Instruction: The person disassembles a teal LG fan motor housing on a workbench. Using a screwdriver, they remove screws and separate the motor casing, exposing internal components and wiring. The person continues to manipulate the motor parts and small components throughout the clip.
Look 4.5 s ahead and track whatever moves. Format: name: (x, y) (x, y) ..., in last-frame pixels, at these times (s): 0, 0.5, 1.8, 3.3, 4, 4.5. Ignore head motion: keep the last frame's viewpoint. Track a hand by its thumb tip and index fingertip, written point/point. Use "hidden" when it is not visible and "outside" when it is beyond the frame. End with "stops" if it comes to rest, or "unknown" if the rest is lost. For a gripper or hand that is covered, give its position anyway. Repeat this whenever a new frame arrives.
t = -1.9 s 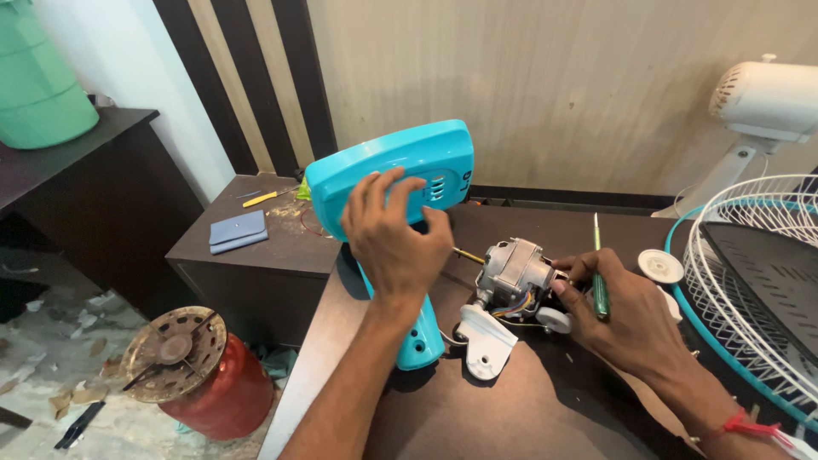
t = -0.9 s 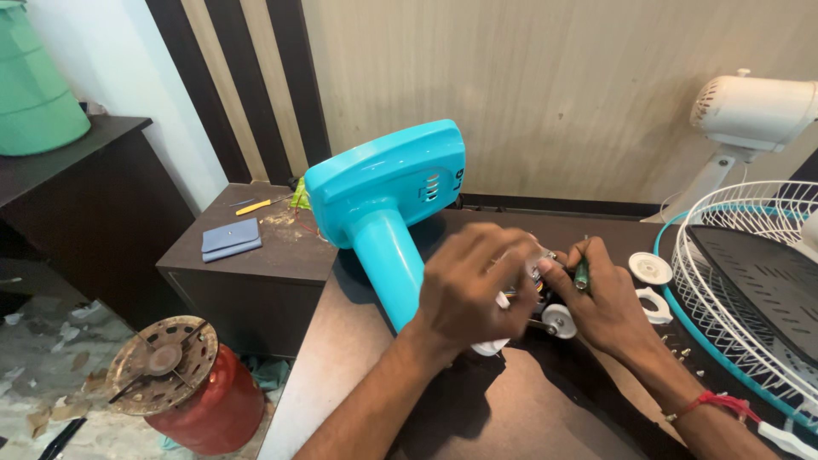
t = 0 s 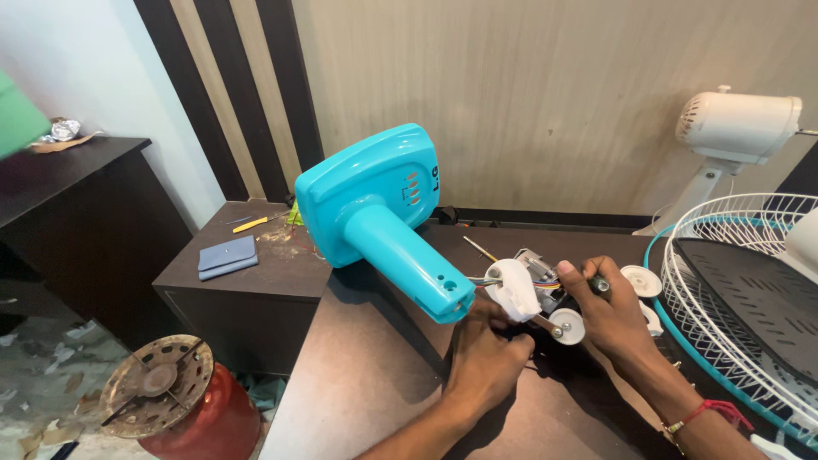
fan motor with white bracket: (528, 284) (517, 299) (507, 299) (502, 291) stops
green screwdriver: (599, 285) (588, 293) (622, 328) (600, 382) (592, 371) (590, 380)
small metal screw: (557, 332) (551, 347) hidden (530, 331) stops
left hand: (528, 338)/(508, 319) (537, 380)/(502, 248) (527, 328)/(500, 261) (516, 342)/(495, 258) stops
right hand: (566, 266)/(580, 290) (552, 278)/(568, 292) (583, 299)/(580, 301) (561, 379)/(572, 360) (551, 366)/(569, 352) (547, 375)/(564, 360)

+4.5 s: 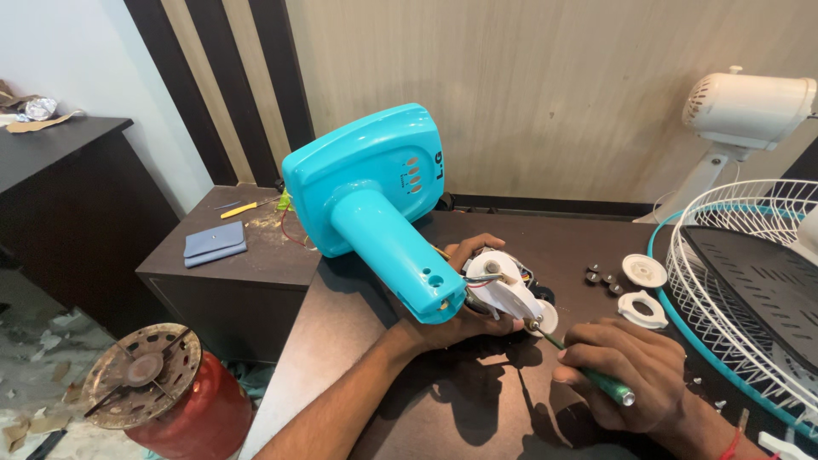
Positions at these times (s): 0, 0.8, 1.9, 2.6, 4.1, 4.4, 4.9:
green screwdriver: (598, 377) (600, 363) (577, 345) (575, 348) (595, 327) (583, 333) (588, 323)
left hand: (523, 331)/(501, 244) (523, 332)/(500, 245) (521, 333)/(500, 246) (519, 329)/(501, 249) (522, 317)/(509, 259) (527, 311)/(506, 255) (520, 308)/(504, 253)
right hand: (551, 371)/(569, 355) (550, 353)/(578, 338) (569, 358)/(584, 328) (555, 358)/(577, 338) (569, 340)/(584, 311) (554, 343)/(613, 318) (567, 336)/(602, 296)

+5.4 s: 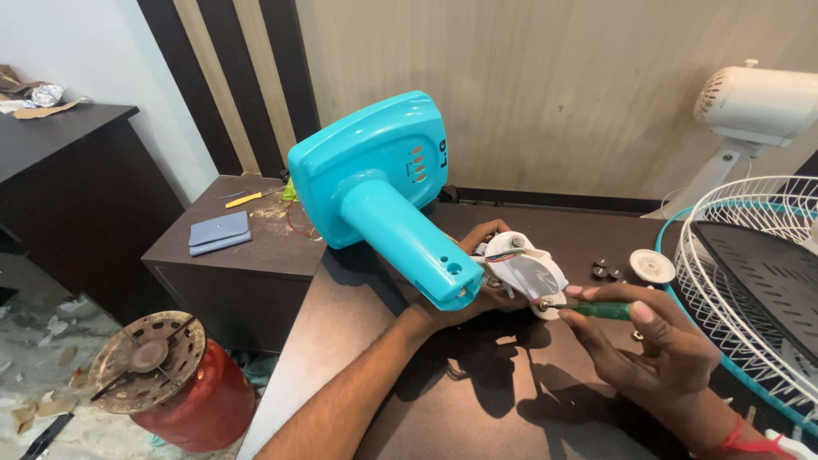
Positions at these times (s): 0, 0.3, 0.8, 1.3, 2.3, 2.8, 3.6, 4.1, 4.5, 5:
right hand: (571, 324)/(636, 281) (570, 322)/(619, 285) (576, 330)/(611, 285) (575, 319)/(635, 280) (579, 320)/(631, 293) (585, 321)/(622, 287) (588, 308)/(634, 279) (576, 323)/(614, 270) (573, 312)/(622, 278) (568, 320)/(615, 288)

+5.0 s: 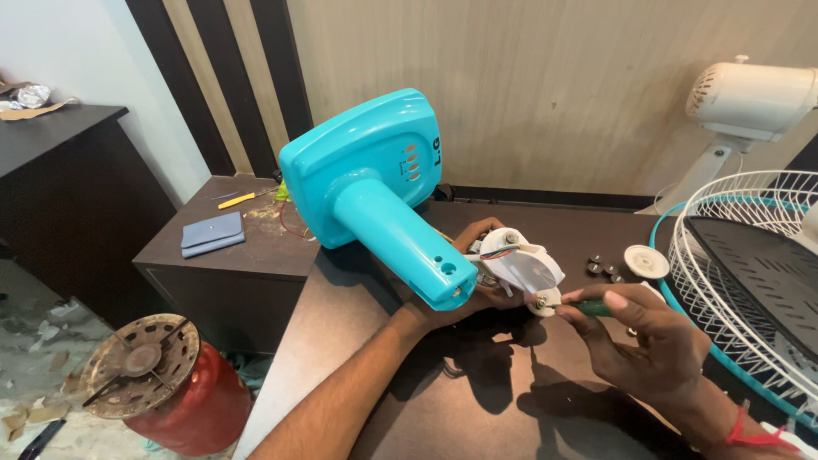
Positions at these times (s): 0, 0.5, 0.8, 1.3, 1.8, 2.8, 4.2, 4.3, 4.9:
right hand: (565, 319)/(611, 287) (573, 316)/(639, 286) (573, 317)/(630, 287) (581, 317)/(618, 278) (571, 306)/(615, 277) (575, 303)/(605, 277) (577, 316)/(621, 275) (566, 310)/(616, 269) (575, 313)/(609, 279)

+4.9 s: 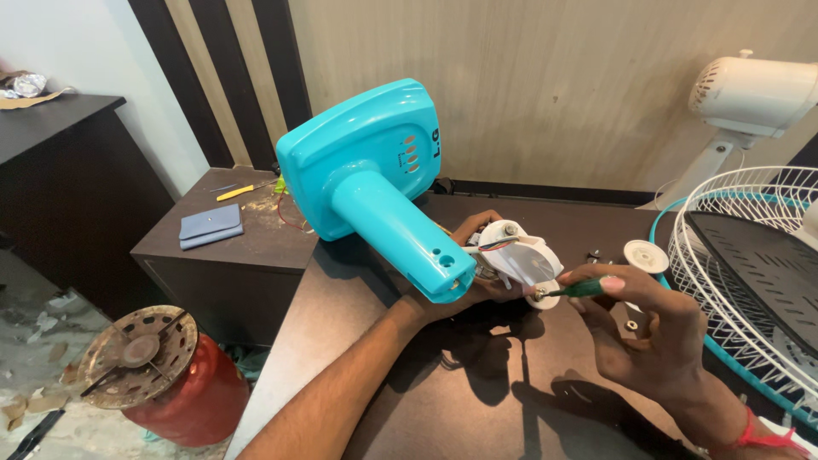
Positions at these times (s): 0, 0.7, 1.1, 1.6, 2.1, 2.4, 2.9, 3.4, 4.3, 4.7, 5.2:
green screwdriver: (580, 289) (579, 296) (581, 297) (575, 294) (579, 294) (576, 292) (578, 289) (591, 282) (601, 278) stops
right hand: (574, 309)/(609, 275) (568, 315)/(599, 279) (561, 316)/(605, 278) (570, 312)/(596, 279) (566, 316)/(602, 277) (571, 314)/(603, 273) (576, 304)/(604, 276) (585, 301)/(627, 266) (578, 296)/(645, 256) (580, 301)/(651, 272) (579, 299)/(647, 262)

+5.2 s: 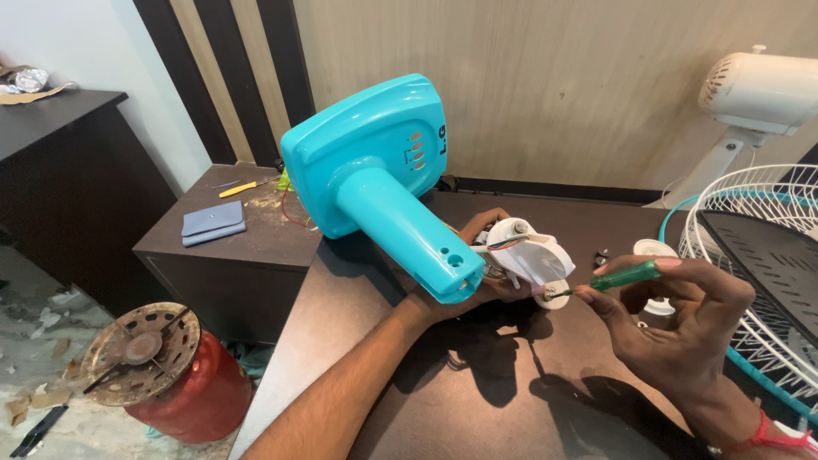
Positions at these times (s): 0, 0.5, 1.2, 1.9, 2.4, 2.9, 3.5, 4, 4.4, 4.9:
green screwdriver: (616, 277) (618, 275) (613, 279) (609, 274) (655, 285) (586, 307) (581, 303) (617, 307) (635, 312) (632, 312)
small metal screw: (548, 295) (549, 295) (547, 295) (548, 295) (546, 296) (546, 293) (544, 294) (569, 282) stops
right hand: (590, 296)/(663, 258) (588, 292)/(670, 255) (595, 294)/(641, 253) (594, 293)/(637, 240) (647, 283)/(626, 265) (554, 316)/(557, 290) (552, 314)/(553, 287) (575, 301)/(579, 283) (583, 296)/(584, 253) (584, 296)/(584, 283)

